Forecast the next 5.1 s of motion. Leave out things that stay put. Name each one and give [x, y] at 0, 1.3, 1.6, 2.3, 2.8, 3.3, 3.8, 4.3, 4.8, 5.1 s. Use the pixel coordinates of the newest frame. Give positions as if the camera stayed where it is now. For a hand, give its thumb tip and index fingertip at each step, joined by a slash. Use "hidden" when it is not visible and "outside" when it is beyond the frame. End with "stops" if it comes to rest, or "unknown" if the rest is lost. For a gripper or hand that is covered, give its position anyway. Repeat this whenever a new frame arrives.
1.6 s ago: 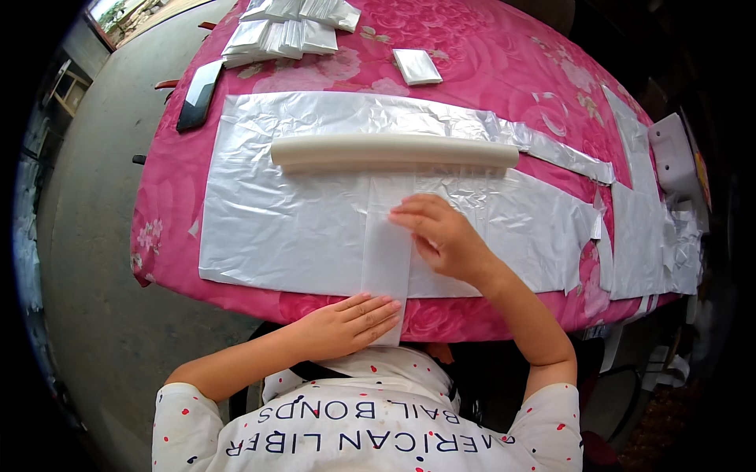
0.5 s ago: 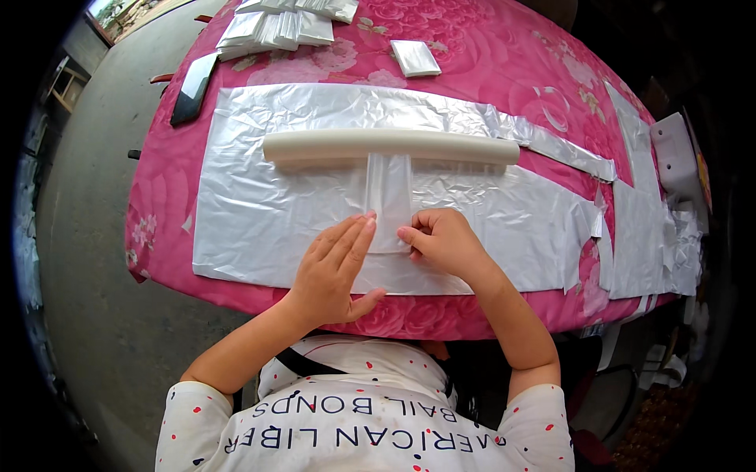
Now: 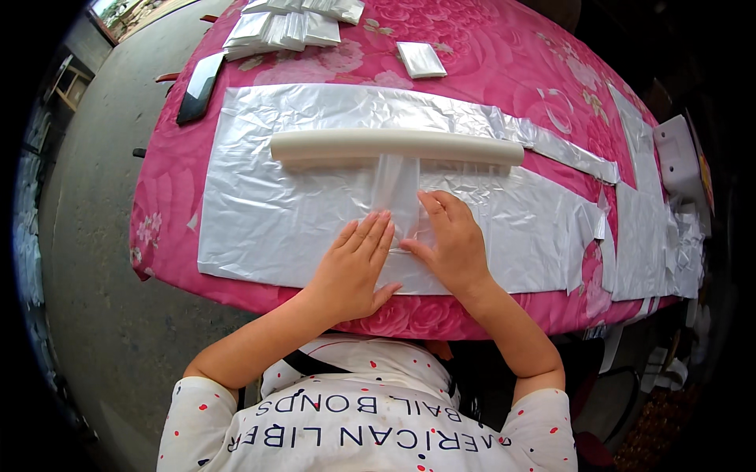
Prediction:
translucent plastic bag: [397, 212] [399, 242] [391, 223] [394, 260] [394, 277] [392, 285] [386, 242] [393, 243] [398, 243] [376, 243]
left hand: [392, 284]/[389, 225] [372, 271]/[386, 243] [376, 246]/[376, 229] [384, 306]/[390, 301] [383, 314]/[394, 302] [366, 300]/[381, 286] [372, 256]/[353, 208] [409, 280]/[391, 219] [417, 293]/[391, 216] [343, 317]/[341, 281]
right hand: [408, 241]/[418, 208] [420, 257]/[414, 246] [413, 240]/[415, 231] [419, 302]/[410, 292] [418, 304]/[410, 294] [415, 294]/[406, 284] [408, 248]/[412, 258] [407, 247]/[411, 259] [424, 261]/[435, 237] [352, 245]/[363, 196]

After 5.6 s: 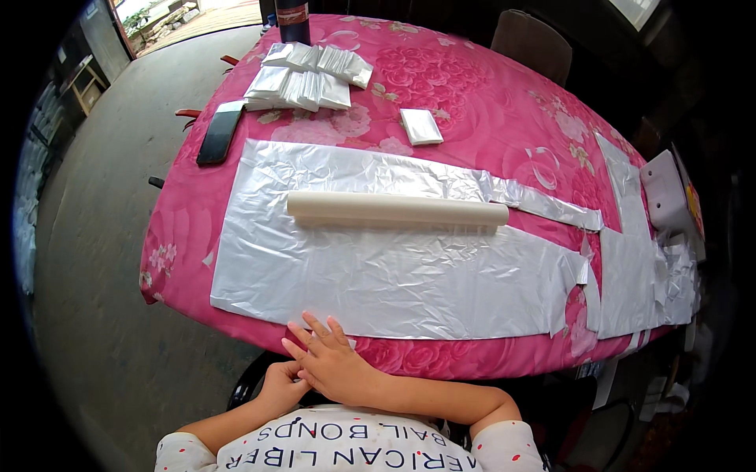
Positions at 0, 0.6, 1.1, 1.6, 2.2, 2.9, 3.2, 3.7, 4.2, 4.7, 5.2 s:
white plastic tube: [399, 210] [399, 210] [397, 210] [433, 271] [451, 284] [455, 286] [461, 287] [462, 287] [465, 288] [454, 287] [462, 289]
translucent plastic bag: [399, 205] [421, 121] stops
translucent plastic bag: [354, 254] [354, 254] [354, 254] [354, 254] [354, 254] [354, 254] [354, 254] [455, 259] [422, 251] [376, 244] [377, 242]
left hand: [316, 376]/[320, 372] [335, 347]/[333, 314] [341, 343]/[341, 311] [423, 342]/[422, 278] [458, 359]/[460, 319] [463, 338]/[469, 286] [470, 336]/[477, 289] [472, 333]/[481, 290] [440, 294]/[443, 294] [279, 253]/[283, 254] [290, 201]/[294, 184]
right hand: [302, 374]/[292, 340] [427, 125]/[427, 122] [432, 201]/[437, 176] [456, 327]/[452, 294] [533, 292]/[546, 263] [521, 285]/[536, 257] [589, 292]/[593, 283] [580, 294]/[586, 294] [442, 359]/[455, 344] [440, 378]/[455, 373] [446, 376]/[455, 374]

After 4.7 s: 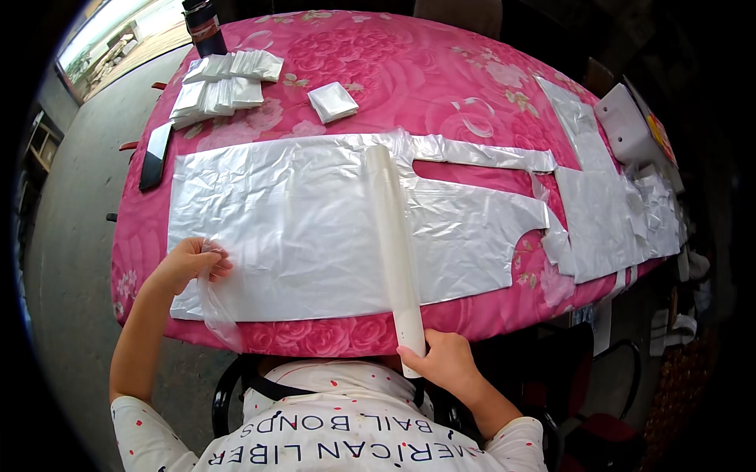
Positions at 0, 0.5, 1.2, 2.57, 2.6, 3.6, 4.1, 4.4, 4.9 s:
white plastic tube: [396, 256] [405, 256] [400, 259] [406, 258] [406, 258] [406, 258] [404, 260] [359, 266] [263, 258]
translucent plastic bag: [319, 230] [313, 227] [313, 224] [309, 209] [307, 209] [313, 218] [292, 224] [284, 227] [243, 233]
left hand: [219, 256]/[224, 257] [213, 204]/[215, 188] [382, 254]/[379, 216] [392, 252]/[386, 215] [390, 252]/[384, 215] [390, 253]/[383, 217] [380, 254]/[371, 204] [278, 242]/[258, 196] [188, 335]/[180, 301]
right hand: [398, 352]/[417, 345] [404, 350]/[418, 346] [396, 307]/[420, 315] [214, 258]/[213, 232] [214, 268]/[208, 244] [529, 137]/[557, 137] [410, 296]/[405, 249] [330, 325]/[308, 282] [269, 279]/[249, 244]

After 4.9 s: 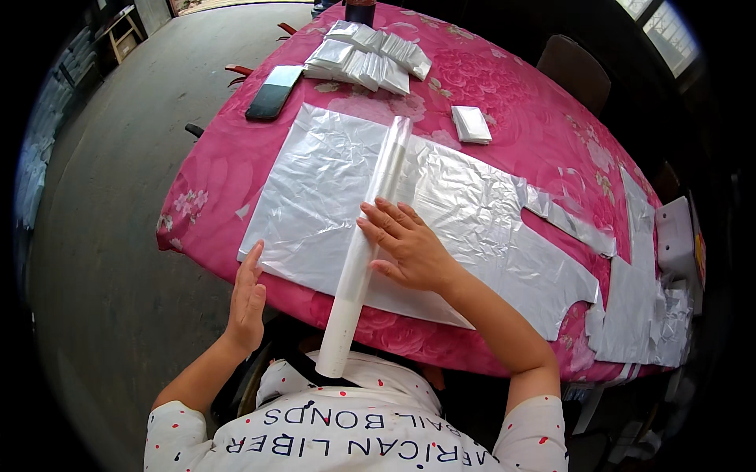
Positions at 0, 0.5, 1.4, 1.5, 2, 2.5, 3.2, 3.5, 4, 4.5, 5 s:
white plastic tube: [367, 238] [302, 209] [377, 229] [379, 234] [366, 283] [357, 306] [333, 356] [392, 287] [419, 269] [507, 251] [425, 304]
translucent plastic bag: [348, 206] [318, 172] [395, 195] [403, 192] [383, 265] [379, 284] [482, 247] [433, 257] [435, 243] [426, 259] [436, 261]
left hand: [260, 284]/[259, 245] [289, 323]/[253, 268] [318, 339]/[363, 325] [329, 327]/[361, 310] [322, 324]/[339, 336] [319, 344]/[334, 356] [286, 374]/[296, 355] [379, 305]/[393, 275] [396, 364]/[417, 313] [400, 367]/[424, 322] [391, 352]/[423, 342]
right hand: [371, 261]/[363, 221] [265, 201]/[263, 169] [389, 184]/[378, 167] [386, 191]/[385, 176] [448, 192]/[444, 190] [445, 214]/[441, 223] [546, 203]/[543, 204] [490, 190]/[488, 194] [489, 197]/[500, 177] [507, 273]/[519, 244] [442, 316]/[438, 287]

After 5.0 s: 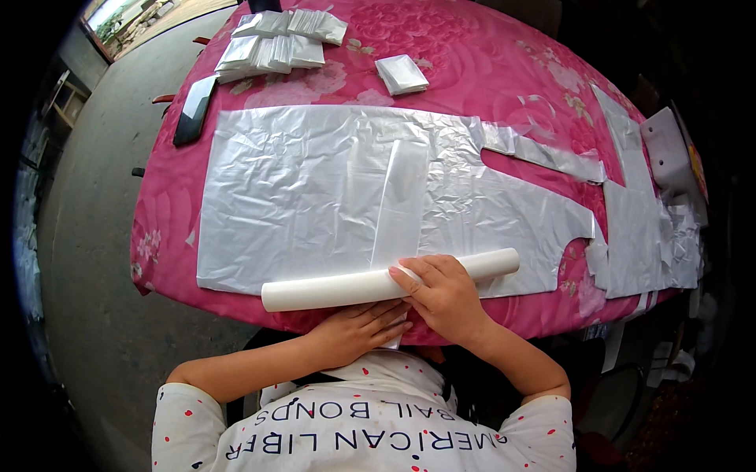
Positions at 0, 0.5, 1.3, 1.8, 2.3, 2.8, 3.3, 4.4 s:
white plastic tube: [393, 282] [419, 152] [415, 160] stops
translucent plastic bag: [399, 230] [396, 241] [401, 291] [401, 220] [400, 218] [404, 248] [402, 232] [409, 221]
left hand: [375, 338]/[405, 321] [384, 345]/[412, 323] [387, 317]/[390, 256] [409, 300]/[399, 238] [391, 272]/[395, 227] [380, 282]/[402, 263] [382, 253]/[377, 213] [424, 273]/[404, 201]
right hand: [414, 291]/[398, 263] [435, 171]/[424, 141] [418, 281]/[407, 266] [408, 234]/[417, 250] [414, 254]/[404, 218] [422, 263]/[407, 251] [417, 239]/[417, 244] [414, 241]/[424, 245]

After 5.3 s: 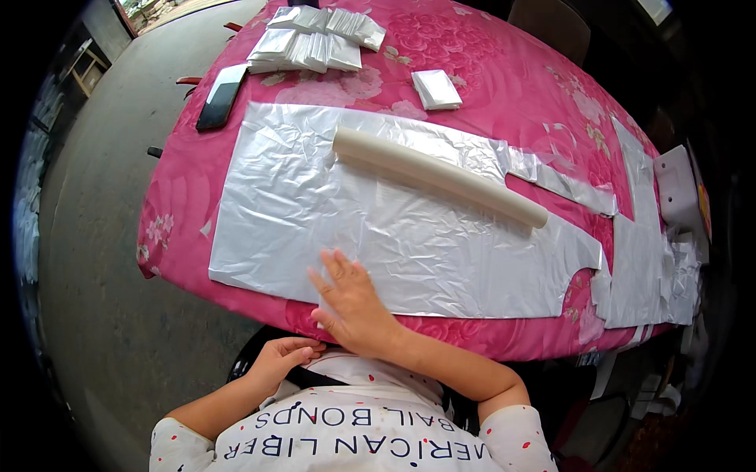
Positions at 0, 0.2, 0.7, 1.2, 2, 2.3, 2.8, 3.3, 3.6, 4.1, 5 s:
white plastic tube: [443, 178] [443, 178] [443, 178] [443, 178] [443, 258] [462, 258] [473, 258] [465, 259] [473, 259] [480, 267] [476, 268]
translucent plastic bag: [343, 269] [361, 227] [409, 122] [449, 90] stops
translucent plastic bag: [372, 218] [372, 218] [372, 218] [372, 218] [372, 218] [471, 228] [464, 228] [397, 217] [391, 214] [404, 188] [406, 201]
left hand: [308, 348]/[317, 343] [302, 341]/[307, 340] [314, 322]/[314, 299] [320, 322]/[323, 299] [454, 299]/[463, 243] [470, 301]/[477, 247] [485, 295]/[487, 259] [348, 224]/[349, 219] [306, 205]/[312, 197] [425, 236]/[443, 205] [462, 263]/[466, 222]
right hand: [315, 313]/[315, 271] [292, 349]/[278, 317] [425, 133]/[426, 132] [452, 106]/[468, 97] [512, 275]/[522, 245] [588, 262]/[594, 251] [530, 277]/[538, 269] [443, 355]/[473, 346] [460, 353]/[479, 356] [463, 361]/[474, 362] [530, 132]/[516, 126]

